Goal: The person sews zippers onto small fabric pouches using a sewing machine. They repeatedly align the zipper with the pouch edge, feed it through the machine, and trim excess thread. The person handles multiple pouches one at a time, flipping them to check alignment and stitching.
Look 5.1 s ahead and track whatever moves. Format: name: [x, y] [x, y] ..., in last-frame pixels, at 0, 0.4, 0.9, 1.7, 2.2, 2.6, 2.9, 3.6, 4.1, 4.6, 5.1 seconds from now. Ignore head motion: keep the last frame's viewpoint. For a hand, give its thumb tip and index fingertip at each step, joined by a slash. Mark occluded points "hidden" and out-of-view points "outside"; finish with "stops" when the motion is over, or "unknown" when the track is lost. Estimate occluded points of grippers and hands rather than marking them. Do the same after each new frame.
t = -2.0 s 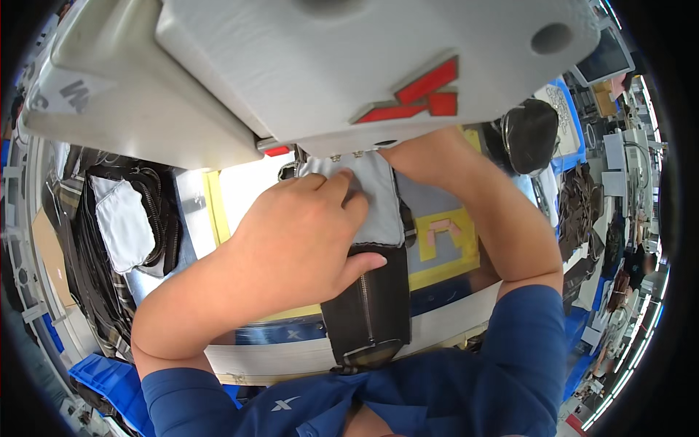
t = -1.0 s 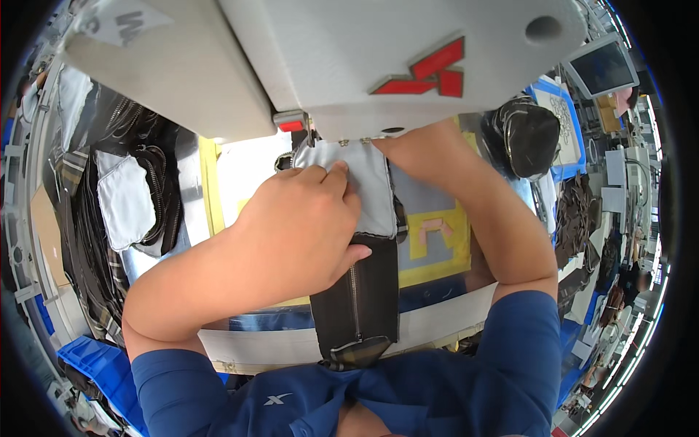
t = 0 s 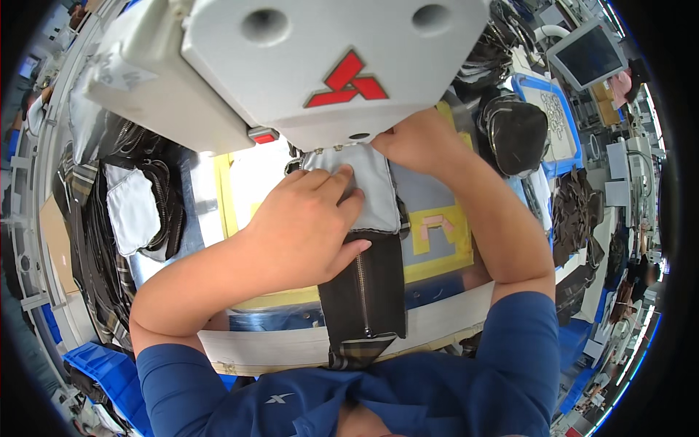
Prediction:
black zippered panel with small pouch and plaid backing: [362, 253] [359, 256] [363, 272] [479, 393] [524, 323] [214, 392] [293, 372] [309, 245] [355, 297] [365, 320] [372, 321]
left hand: [353, 244]/[356, 196] [353, 243]/[355, 218] [187, 156]/[182, 146] [454, 405]/[472, 369] unknown
right hand: [375, 133]/[376, 132] [373, 134]/[378, 133] [399, 260]/[407, 217] [497, 356]/[471, 337] [376, 393]/[349, 348] [395, 308]/[388, 281] [412, 280]/[403, 252] [376, 354]/[355, 333] [376, 203]/[363, 168] [381, 250]/[365, 215] [403, 305]/[390, 250]

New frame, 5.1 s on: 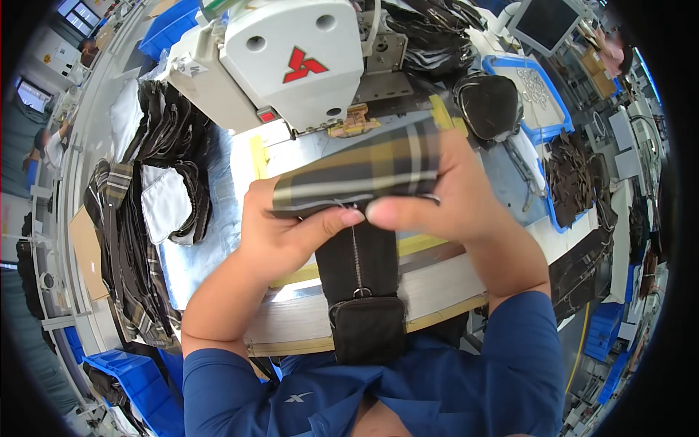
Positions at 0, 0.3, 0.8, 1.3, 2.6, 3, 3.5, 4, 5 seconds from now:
black zippered panel with small pouch and plaid backing: [357, 246] [368, 250] [368, 258] [377, 267] [359, 261] [355, 275] [364, 287] [348, 284] [345, 293]
left hand: [355, 214]/[356, 186] [361, 247]/[368, 224] [353, 251]/[364, 228] [335, 257]/[360, 253] [331, 253]/[342, 256] [322, 276]/[340, 280] [336, 288]/[348, 291] [318, 321]/[309, 284] [324, 280]/[327, 270]
right hand: [372, 215]/[356, 175] [387, 254]/[370, 195] [369, 232]/[357, 201] [361, 224]/[342, 197] [381, 229]/[374, 113] [394, 220]/[377, 206] [380, 261]/[365, 244] [384, 279]/[375, 271] [381, 290]/[372, 278]

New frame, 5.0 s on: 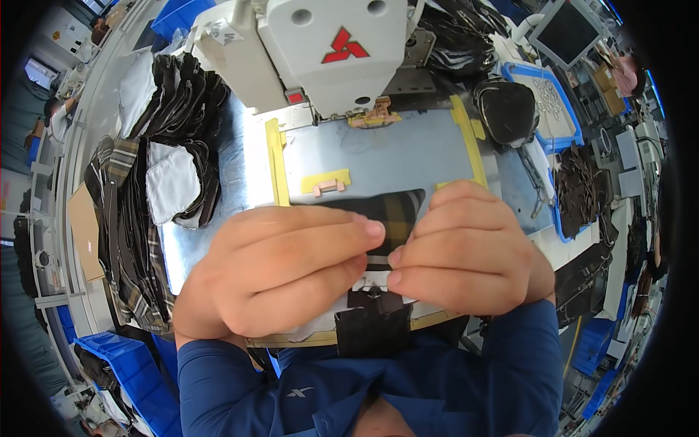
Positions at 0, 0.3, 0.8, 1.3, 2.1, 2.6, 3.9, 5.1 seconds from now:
black zippered panel with small pouch and plaid backing: [371, 286] [382, 288] [381, 292] [375, 290] [385, 230] [392, 226] [394, 220] [384, 219]
left hand: [349, 272]/[355, 262] [369, 332]/[380, 265] [365, 270]/[377, 263] [370, 278]/[389, 254] [383, 159]/[356, 138] [392, 213]/[375, 141] [387, 221]/[378, 146] [373, 215]/[370, 141]
right hand: [406, 285]/[402, 272] [412, 270]/[408, 255] [407, 275]/[403, 263] [401, 289]/[396, 278] [392, 146]/[405, 154] [389, 141]/[406, 143] [387, 202]/[387, 153] [566, 210]/[572, 203]

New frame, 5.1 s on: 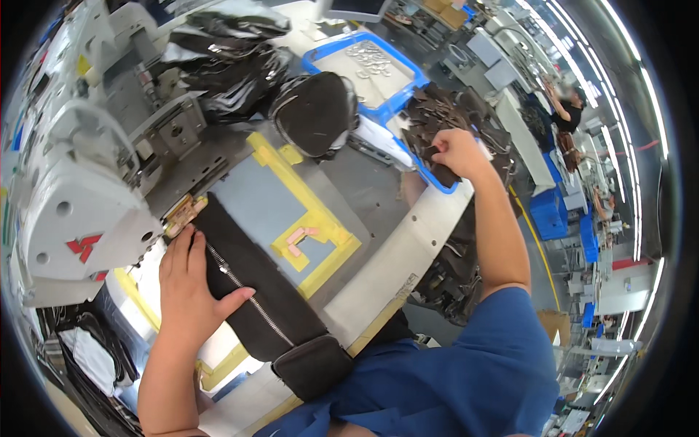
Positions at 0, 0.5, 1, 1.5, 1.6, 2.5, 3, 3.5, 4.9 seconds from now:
black zippered panel with small pouch and plaid backing: [251, 295] [259, 298] [259, 305] [259, 305] [259, 305] [250, 295] [251, 295] [249, 292] [233, 301]
small dark fabric tab: [437, 156] [346, 182] [206, 227] [203, 229] [204, 229] [193, 232] [198, 230] [196, 229] [183, 243]
left hand: [241, 295]/[195, 236] [255, 295]/[228, 256] [257, 295]/[232, 259] [256, 296]/[233, 260] [256, 296]/[233, 259] [241, 287]/[204, 245] [232, 292]/[202, 247] [214, 279]/[196, 243] [224, 288]/[181, 255]
right hand: [435, 156]/[439, 146] [229, 216]/[238, 211] [226, 237]/[213, 226] [222, 237]/[207, 230] [221, 237]/[207, 231] [221, 238]/[206, 231] [234, 237]/[221, 238] [232, 217]/[211, 231] [211, 236]/[195, 240]

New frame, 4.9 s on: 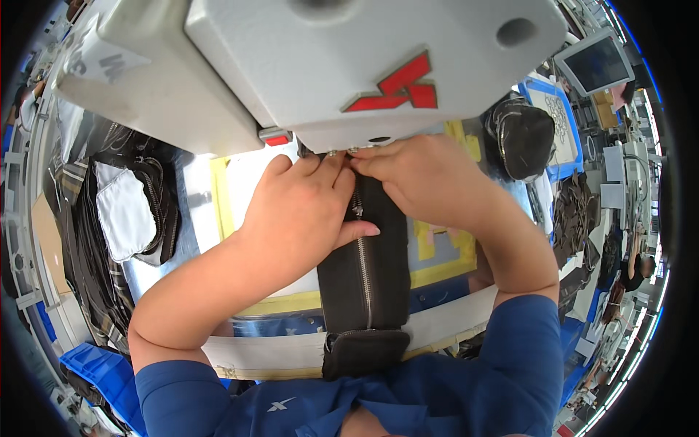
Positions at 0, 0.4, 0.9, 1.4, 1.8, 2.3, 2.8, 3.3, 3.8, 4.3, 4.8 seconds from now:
black zippered panel with small pouch and plaid backing: [364, 251] [368, 251] [361, 252] [376, 257] [373, 250] [389, 254] stops
small dark fabric tab: [349, 160] [356, 158] [346, 159] hidden hidden hidden [389, 173] [379, 165] [383, 160] [382, 156] hidden
metal D-ring: hidden hidden hidden hidden hidden hidden [387, 176] [373, 166] hidden hidden hidden
left hand: [363, 233]/[338, 170] [368, 234]/[347, 170] [358, 235]/[340, 168] [363, 233]/[363, 169] [361, 231]/[360, 169] [370, 241]/[377, 195] [377, 240]/[385, 187] [375, 242]/[377, 180] [377, 239]/[378, 176] [376, 235]/[376, 177] [370, 235]/[375, 177]
right hand: [388, 175]/[361, 164] [394, 177]/[371, 164] [388, 185]/[361, 164] [408, 188]/[386, 176] [548, 130]/[548, 130] [565, 121]/[565, 119] [399, 173]/[386, 163] [393, 172]/[388, 160] [386, 148]/[391, 150] [396, 177]/[391, 157] [398, 177]/[388, 157]

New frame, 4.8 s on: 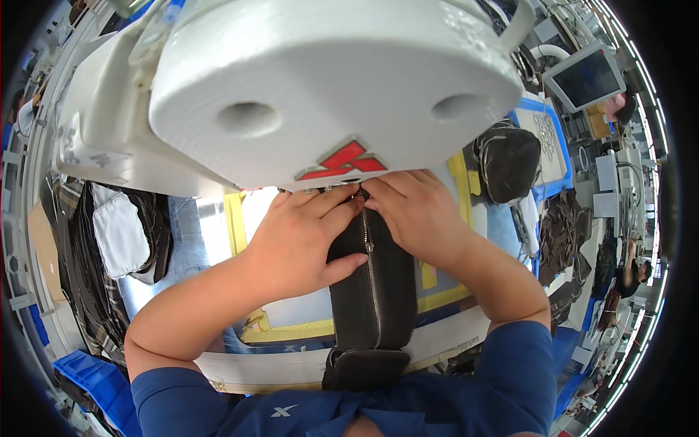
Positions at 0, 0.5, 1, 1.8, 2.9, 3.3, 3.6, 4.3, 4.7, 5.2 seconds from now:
black zippered panel with small pouch and plaid backing: [372, 279] [371, 282] [349, 279] [348, 277] [346, 278] [344, 276] [346, 287] [345, 284] [344, 285] [344, 278]
left hand: [353, 260]/[358, 204] [349, 256]/[353, 199] [341, 241]/[329, 195] [336, 248]/[324, 193] [352, 287]/[319, 191] [350, 282]/[320, 185] [348, 277]/[321, 183] [345, 278]/[322, 183] [344, 274]/[320, 183] [314, 287]/[307, 204]
right hand: [381, 205]/[371, 186] [377, 202]/[369, 182] [357, 197]/[350, 186] [351, 205]/[348, 190] [336, 246]/[344, 184] [336, 244]/[344, 182] [336, 245]/[345, 183] [336, 244]/[346, 180] [337, 251]/[348, 219] [446, 199]/[460, 191]

